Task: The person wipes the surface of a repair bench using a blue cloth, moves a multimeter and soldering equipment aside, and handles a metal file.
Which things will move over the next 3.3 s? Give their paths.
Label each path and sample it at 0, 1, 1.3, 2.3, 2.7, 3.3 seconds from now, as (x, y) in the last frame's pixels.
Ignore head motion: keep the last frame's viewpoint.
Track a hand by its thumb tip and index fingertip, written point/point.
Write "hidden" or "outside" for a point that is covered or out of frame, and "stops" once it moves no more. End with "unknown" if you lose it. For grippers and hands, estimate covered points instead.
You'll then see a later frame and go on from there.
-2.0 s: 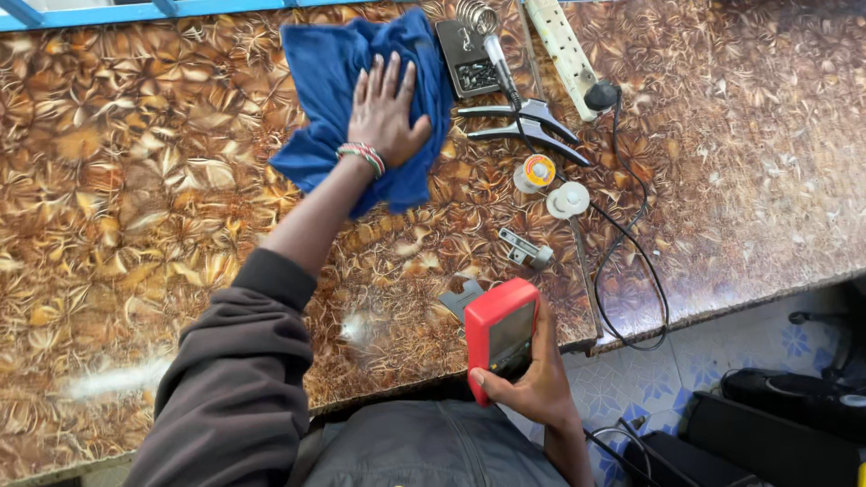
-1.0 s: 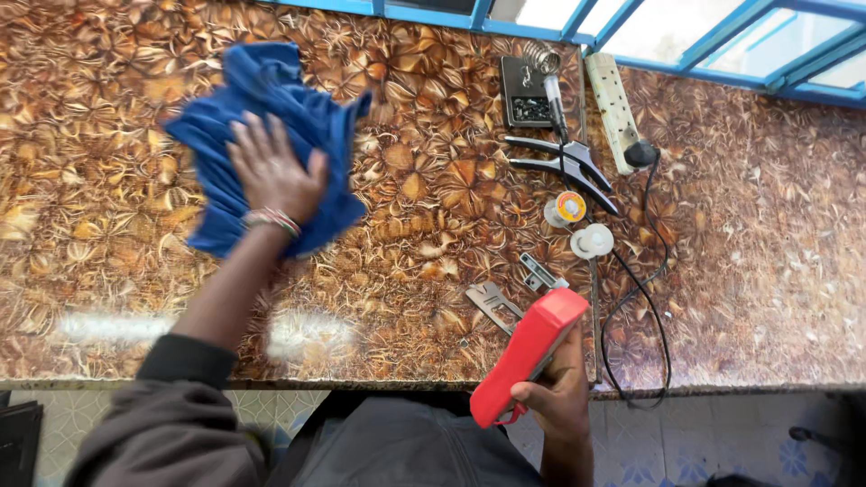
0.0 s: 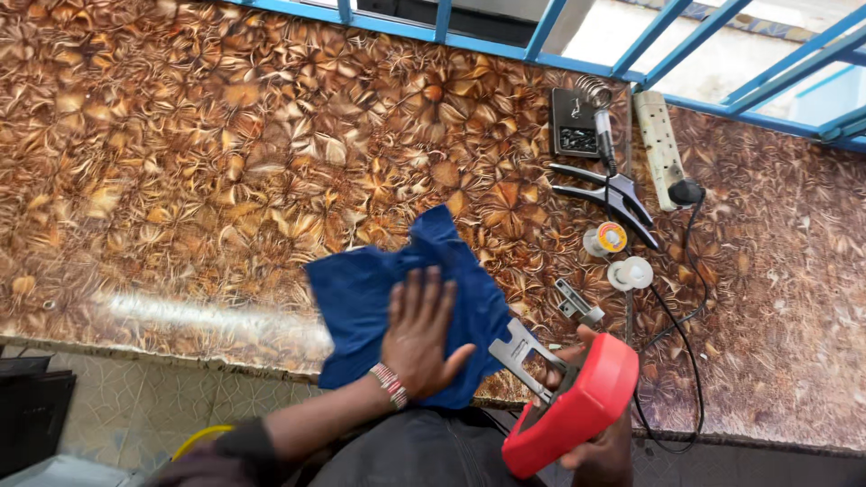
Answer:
blue cloth: (403, 314) (445, 259) (468, 262) (476, 251) hidden hidden
red multimeter: (572, 403) (522, 380) (383, 299) hidden hidden hidden
flat H-shaped metal bracket: (525, 357) (483, 320) hidden hidden hidden hidden
pair of curved black and silver stand legs: (612, 195) (612, 195) (612, 195) (619, 197) (626, 202) (622, 211)
left hand: (473, 355)/(451, 291) (489, 278)/(489, 243) (298, 291)/(347, 263) (461, 313)/(451, 243) unknown
right hand: (574, 471)/(590, 340) (508, 439)/(546, 328) (375, 326)/(411, 259) (631, 240)/(646, 183) (625, 213)/(643, 158) (617, 252)/(643, 222)

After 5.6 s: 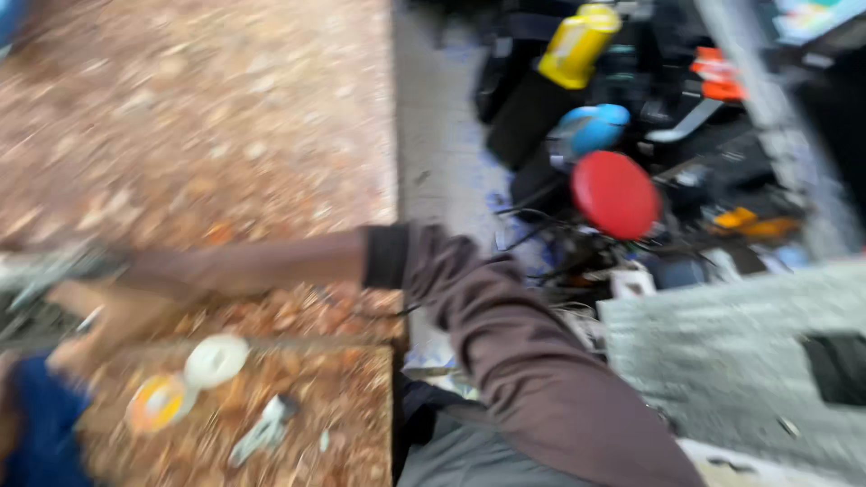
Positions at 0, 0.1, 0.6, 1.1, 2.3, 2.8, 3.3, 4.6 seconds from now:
blue cloth: (43, 422) outside (46, 444) outside outside outside outside outside
soldering iron in black stand: (34, 300) outside outside outside outside stops
small grey metal latch: (264, 430) (264, 430) (264, 430) (264, 430) (263, 408) (79, 471) outside outside
black power cord: hidden hidden (317, 296) (254, 298) (337, 295) stops
left hand: (81, 262)/(46, 231) outside (143, 383)/(69, 361) outside outside (240, 461)/(146, 484) (280, 471)/(207, 462) (225, 480)/(193, 462)
right hand: (90, 379)/(47, 300) (61, 418)/outside (94, 341)/(39, 232) (4, 430)/outside (291, 424)/(256, 396) outside/(86, 447) outside (199, 377)/(199, 370)

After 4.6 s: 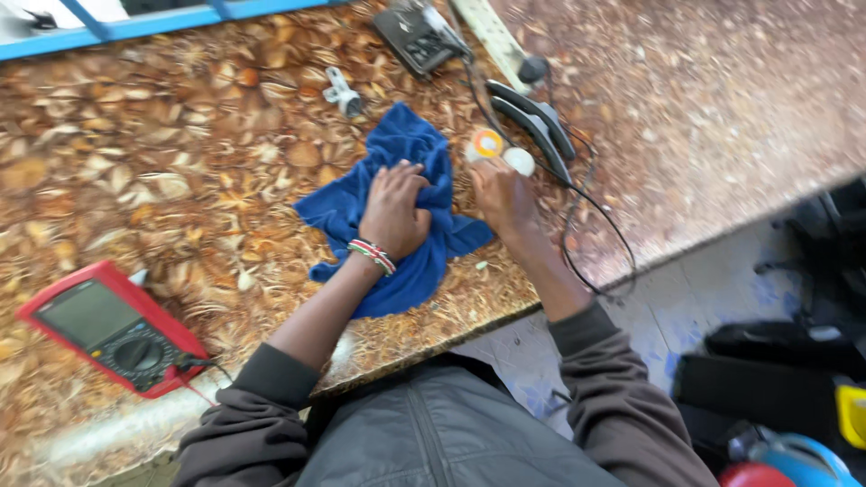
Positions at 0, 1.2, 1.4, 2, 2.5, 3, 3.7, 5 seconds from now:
blue cloth: (392, 216) (394, 218) (391, 216) (387, 236) (397, 223) (388, 220) (405, 204) (392, 312)
orange and white solder spools: (501, 153) (501, 153) (501, 153) (501, 153) (501, 153) (484, 147) (566, 244) (496, 213)
left hand: (421, 219)/(431, 192) (423, 218)/(432, 195) (424, 216)/(432, 193) (437, 216)/(446, 195) (436, 223)/(451, 204) (432, 214)/(444, 197) (471, 176)/(460, 127) (454, 326)/(425, 271)
right hand: (470, 175)/(469, 174) (492, 182)/(499, 187) (472, 169)/(481, 170) (369, 83)/(382, 75) (462, 100)/(459, 94) (456, 171)/(484, 134) (555, 246)/(566, 239) (481, 222)/(497, 202)

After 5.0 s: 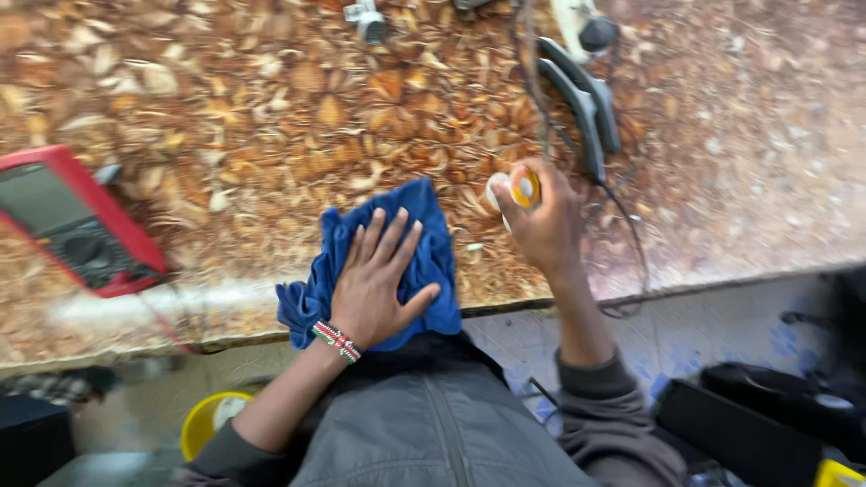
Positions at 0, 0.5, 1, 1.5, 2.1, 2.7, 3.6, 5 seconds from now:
blue cloth: (376, 268) (362, 265) (352, 275) (358, 282) (361, 281) (634, 319) (707, 73) outside
pair of curved black and silver stand legs: (585, 106) (585, 106) (553, 74) (588, 114) (471, 114) (507, 132) stops
orange and white solder spools: (514, 189) (455, 147) stops
white power strip: (576, 24) (576, 24) (576, 24) (576, 24) (576, 24) (576, 24) (576, 24) outside
left hand: (438, 299)/(421, 234) (435, 297)/(387, 244) (392, 266)/(370, 256) (393, 267)/(366, 255) (393, 256)/(363, 244) (697, 341)/(673, 263) (601, 292)/(591, 254) outside
right hand: (494, 196)/(519, 177) (457, 192)/(474, 104) (545, 116)/(564, 61) (580, 127)/(583, 118) (471, 116)/(487, 74) (590, 314)/(571, 287) (648, 150)/(672, 71) outside

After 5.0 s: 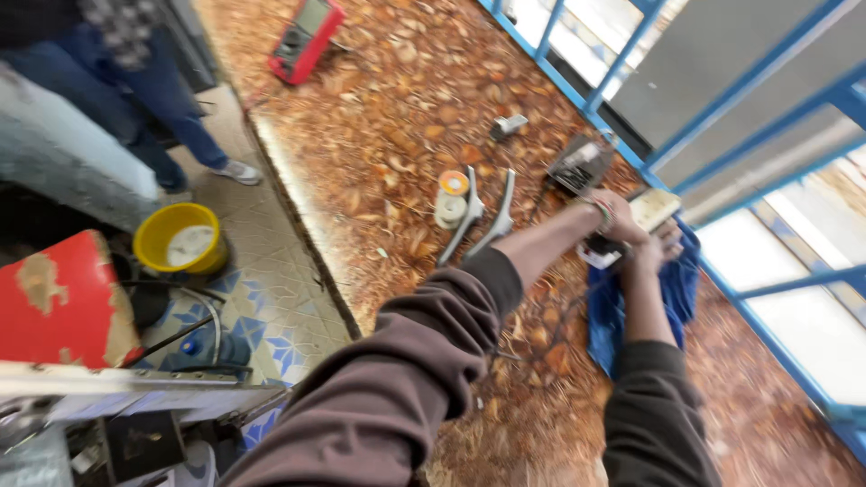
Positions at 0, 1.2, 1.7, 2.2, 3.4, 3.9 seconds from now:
blue cloth: (647, 291) (545, 361) (621, 375) (643, 393) (647, 391) (618, 398)
white power strip: (636, 223) (621, 239) (595, 219) (606, 240) stops
black power cord: (455, 392) (455, 392) (455, 392) (455, 392) (465, 403) (443, 405)
left hand: (663, 253)/(623, 221) (631, 253)/(593, 236) (577, 250)/(555, 214) outside/(555, 432) (435, 449)/(431, 431) (405, 438)/(424, 394)
right hand: (653, 219)/(679, 202) (474, 341)/(500, 309) (579, 340)/(614, 318) (605, 355)/(644, 336) (611, 354)/(649, 338) (579, 353)/(621, 337)

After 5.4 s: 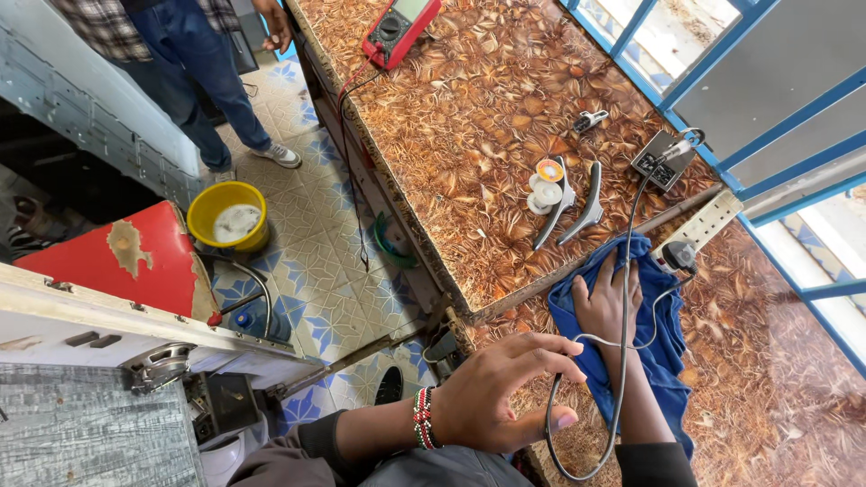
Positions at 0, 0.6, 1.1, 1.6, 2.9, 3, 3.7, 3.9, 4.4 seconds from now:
blue cloth: (622, 331) (620, 333) (619, 331) (615, 338) (531, 370) (533, 366) outside outside outside
black power cord: (595, 392) (598, 389) (603, 391) (604, 393) (587, 320) (574, 334) (507, 371) (549, 339) (549, 339)
left hand: (572, 424)/(580, 388) (576, 420)/(584, 386) (579, 419)/(587, 387) (579, 421)/(585, 388) (479, 349)/(482, 314) (485, 349)/(484, 313) (430, 333)/(435, 332) (440, 371)/(447, 369) (506, 405)/(499, 389)
right hand: (581, 284)/(617, 257) (579, 286)/(616, 260) (577, 286)/(614, 259) (560, 298)/(599, 269) (459, 399)/(452, 363) (450, 388)/(451, 356) outside outside (658, 479)/(707, 446)

